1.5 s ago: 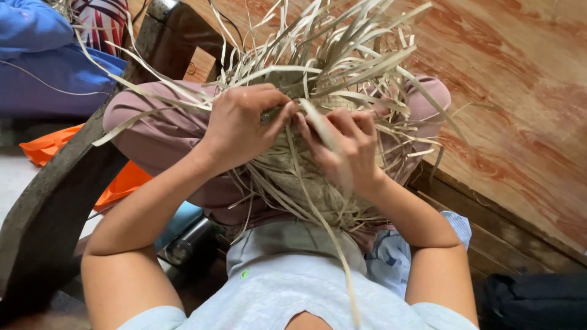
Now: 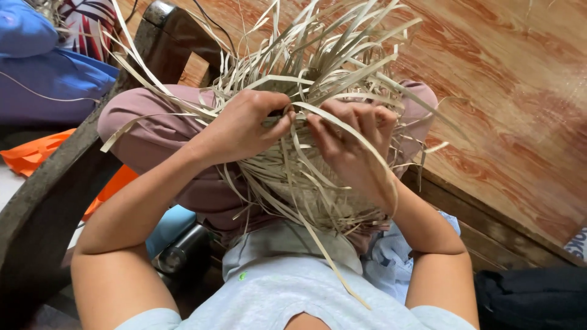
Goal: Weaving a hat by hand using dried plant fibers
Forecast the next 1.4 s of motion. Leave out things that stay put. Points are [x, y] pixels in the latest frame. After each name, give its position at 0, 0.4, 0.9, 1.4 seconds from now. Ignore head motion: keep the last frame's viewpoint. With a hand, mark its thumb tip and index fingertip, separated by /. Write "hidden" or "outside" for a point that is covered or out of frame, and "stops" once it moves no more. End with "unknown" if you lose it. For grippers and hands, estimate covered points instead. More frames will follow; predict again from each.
left hand: [289, 117]/[282, 128] [289, 118]/[282, 119] [293, 120]/[292, 121] [285, 112]/[296, 116]
right hand: [310, 115]/[312, 118] [303, 131]/[301, 134] [308, 106]/[311, 106] [316, 105]/[319, 103]

